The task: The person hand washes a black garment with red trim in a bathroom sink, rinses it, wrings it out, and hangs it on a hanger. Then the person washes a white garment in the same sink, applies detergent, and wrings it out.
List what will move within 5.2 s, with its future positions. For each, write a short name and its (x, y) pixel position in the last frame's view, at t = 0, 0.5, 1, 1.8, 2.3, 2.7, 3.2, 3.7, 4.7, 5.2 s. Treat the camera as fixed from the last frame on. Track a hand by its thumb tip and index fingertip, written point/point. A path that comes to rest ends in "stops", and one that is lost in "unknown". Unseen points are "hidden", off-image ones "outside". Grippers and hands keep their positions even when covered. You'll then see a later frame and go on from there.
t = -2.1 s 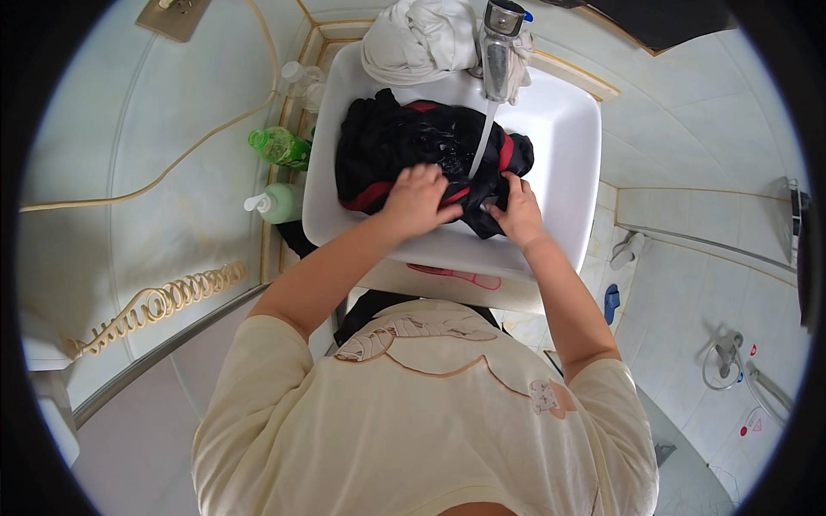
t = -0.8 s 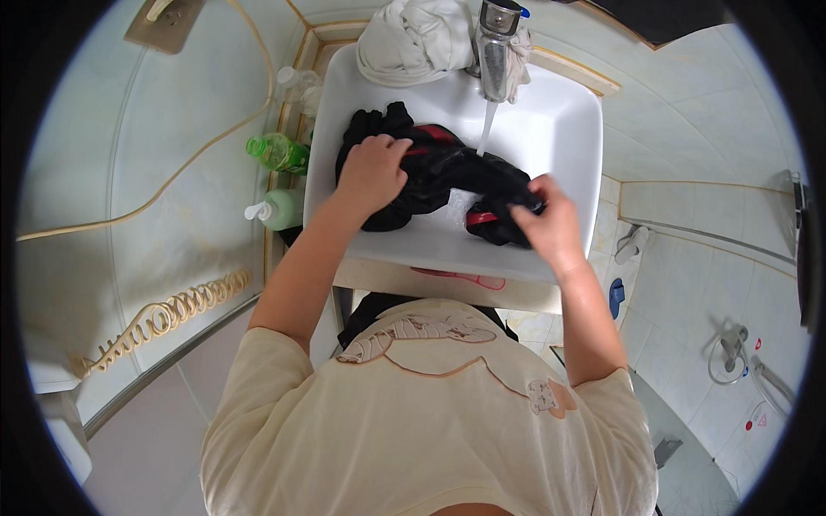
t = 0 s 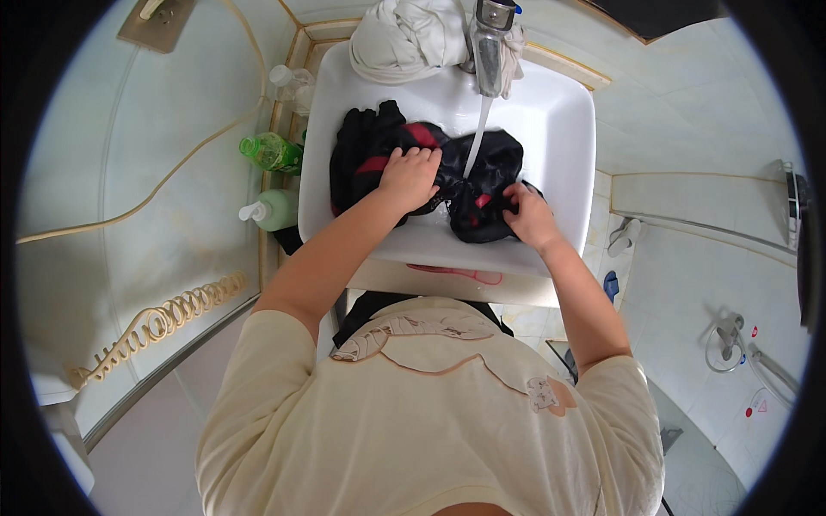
black garment with red trim: (445, 173) (424, 165) (424, 158) (415, 167) (396, 165) (395, 179) (429, 184) (422, 152) (436, 168) (446, 172)
left hand: (434, 185)/(433, 159) (373, 149)/(364, 132) (374, 186)/(367, 159) (437, 207)/(443, 175) (467, 207)/(464, 141) (488, 197)/(486, 175) (425, 213)/(418, 155) (444, 192)/(449, 165) (437, 223)/(410, 149) (443, 186)/(445, 141)
right hand: (509, 201)/(513, 191) (513, 217)/(511, 201) (503, 173)/(508, 163) (488, 184)/(509, 144) (469, 192)/(476, 170) (478, 159)/(486, 163) (508, 175)/(533, 160) (481, 190)/(496, 165) (451, 206)/(453, 166) (453, 194)/(461, 158)

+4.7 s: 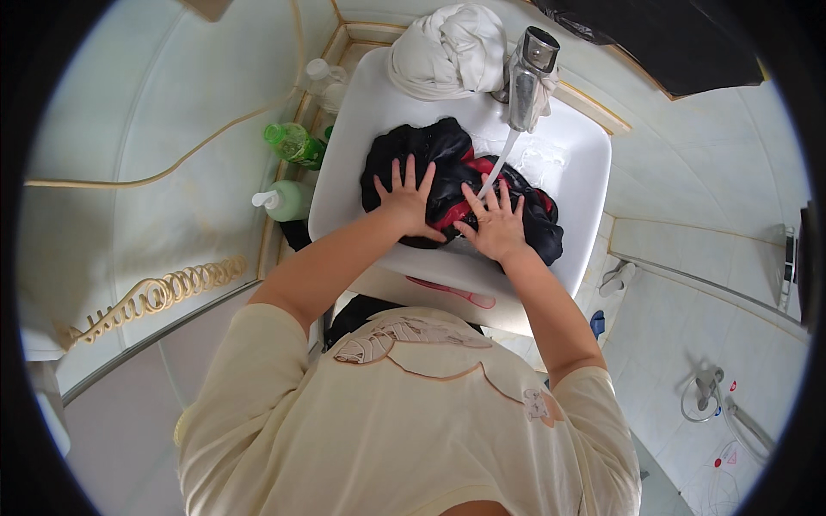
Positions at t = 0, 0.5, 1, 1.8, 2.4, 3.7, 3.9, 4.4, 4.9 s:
black garment with red trim: (449, 187) (458, 193) (459, 188) (460, 188) (460, 183) (474, 201) (476, 212) (442, 204) (462, 179)
left hand: (442, 241)/(427, 164) (453, 206)/(462, 162) (449, 200)/(455, 160) (440, 214)/(441, 166) (448, 215)/(446, 162) (429, 166)/(391, 147) (408, 141)/(418, 149) (404, 151)/(405, 152) (456, 192)/(466, 163)
right hand: (458, 226)/(466, 188) (462, 216)/(475, 181) (462, 210)/(480, 178) (554, 64)/(532, 77) (492, 186)/(510, 163) (426, 174)/(437, 136) (408, 192)/(418, 161) (442, 177)/(457, 155) (477, 223)/(495, 186)

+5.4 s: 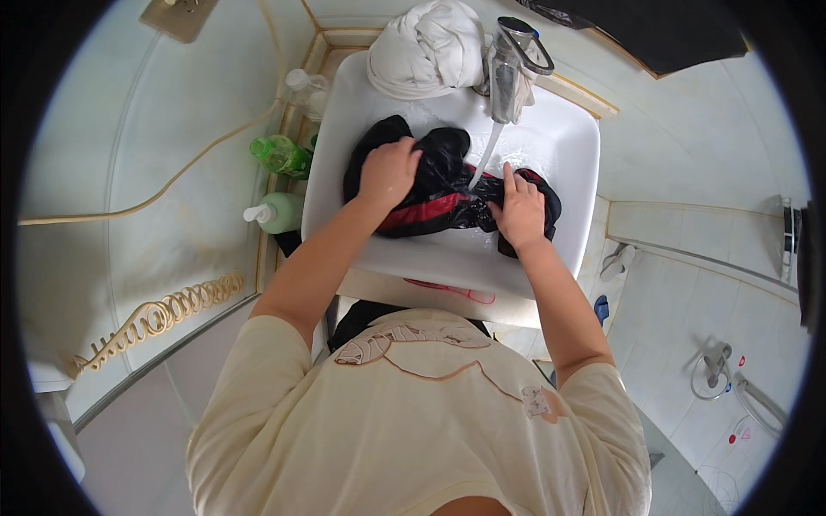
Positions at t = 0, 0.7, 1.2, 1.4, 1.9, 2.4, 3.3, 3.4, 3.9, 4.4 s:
black garment with red trim: (443, 187) (430, 214) (447, 194) (448, 187) (445, 180) (449, 187) (447, 197) (440, 202) (443, 204) (462, 190)
left hand: (417, 152)/(409, 145) (358, 181)/(363, 145) (430, 203)/(439, 175) (417, 189)/(435, 162) (353, 155)/(370, 119) (430, 221)/(454, 171) (374, 185)/(370, 158) (367, 207)/(363, 175) (432, 246)/(447, 176) (454, 180)/(452, 173)
right hand: (490, 204)/(507, 169) (477, 258)/(484, 230) (476, 200)/(488, 180) (494, 189)/(507, 174) (508, 167)/(521, 161) (459, 215)/(481, 172) (527, 231)/(544, 231) (515, 240)/(536, 238) (506, 216)/(515, 211) (528, 209)/(542, 179)

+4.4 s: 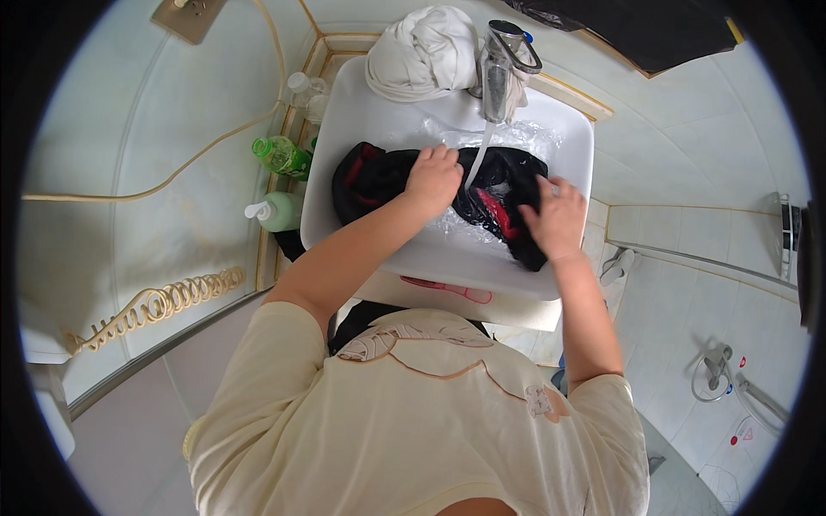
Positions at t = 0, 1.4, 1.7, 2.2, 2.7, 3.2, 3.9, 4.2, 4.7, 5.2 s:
black garment with red trim: (458, 191) (493, 187) (450, 192) (452, 198) (452, 202) (456, 197) (463, 217) (457, 219) stops
left hand: (451, 181)/(449, 175) (491, 160)/(502, 113) (447, 209)/(452, 154) (451, 211)/(447, 165) (458, 212)/(448, 168) (450, 206)/(456, 168) (418, 187)/(410, 168) (398, 177)/(393, 175) (419, 227)/(411, 195) (372, 185)/(368, 164)
right hand: (524, 209)/(538, 180) (515, 198)/(548, 117) (486, 203)/(488, 162) (468, 202)/(479, 168) (468, 204)/(479, 170) (477, 200)/(484, 171) (449, 188)/(470, 163) (491, 234)/(488, 226) (463, 196)/(474, 170) (531, 202)/(545, 187)

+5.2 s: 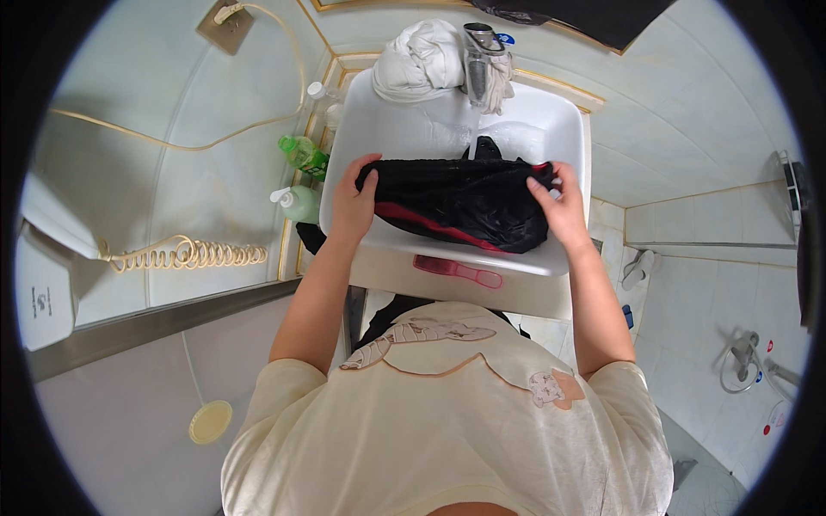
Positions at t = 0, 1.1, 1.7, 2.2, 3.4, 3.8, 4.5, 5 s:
black garment with red trim: (458, 203) (491, 86) (445, 165) (481, 170) (455, 195) (460, 195) (484, 185) (487, 189)
left hand: (381, 171)/(377, 155) (497, 11)/outside (349, 163)/(337, 152) (485, 245)/(462, 146) (459, 169)/(450, 145) (496, 91)/(500, 57) (486, 202)/(476, 153) (484, 202)/(475, 155)
right hand: (527, 181)/(539, 167) (482, 229)/(516, 164) (539, 125)/(556, 114) (474, 154)/(498, 130) (484, 181)/(486, 166) (489, 194)/(494, 170) (524, 175)/(525, 146) (519, 165)/(517, 138)

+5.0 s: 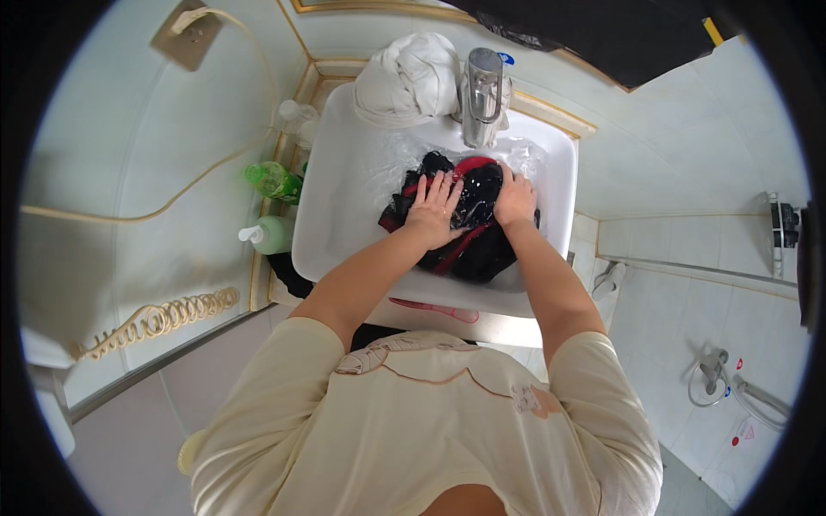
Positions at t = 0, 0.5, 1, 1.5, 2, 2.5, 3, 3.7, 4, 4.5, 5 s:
black garment with red trim: (467, 217) (511, 208) (514, 204) (530, 208) (495, 239) (523, 218) (485, 239) (503, 191) (498, 202) (484, 201) (462, 158)
left hand: (463, 231)/(457, 181) (517, 266)/(483, 115) (568, 174)/(568, 126) (538, 203)/(563, 227) (560, 210)/(543, 188) (557, 244)/(519, 169) (510, 253)/(527, 196) (505, 205)/(495, 153) (490, 201)/(470, 153) (456, 179)/(432, 137) (462, 190)/(438, 159)
right hand: (501, 192)/(501, 163) (557, 190)/(530, 132) (508, 164)/(500, 19) (593, 135)/(568, 108) (522, 155)/(533, 137) (525, 131)/(540, 95) (565, 153)/(535, 147) (530, 243)/(518, 246) (511, 245)/(490, 240) (468, 234)/(456, 236) (509, 225)/(441, 228)

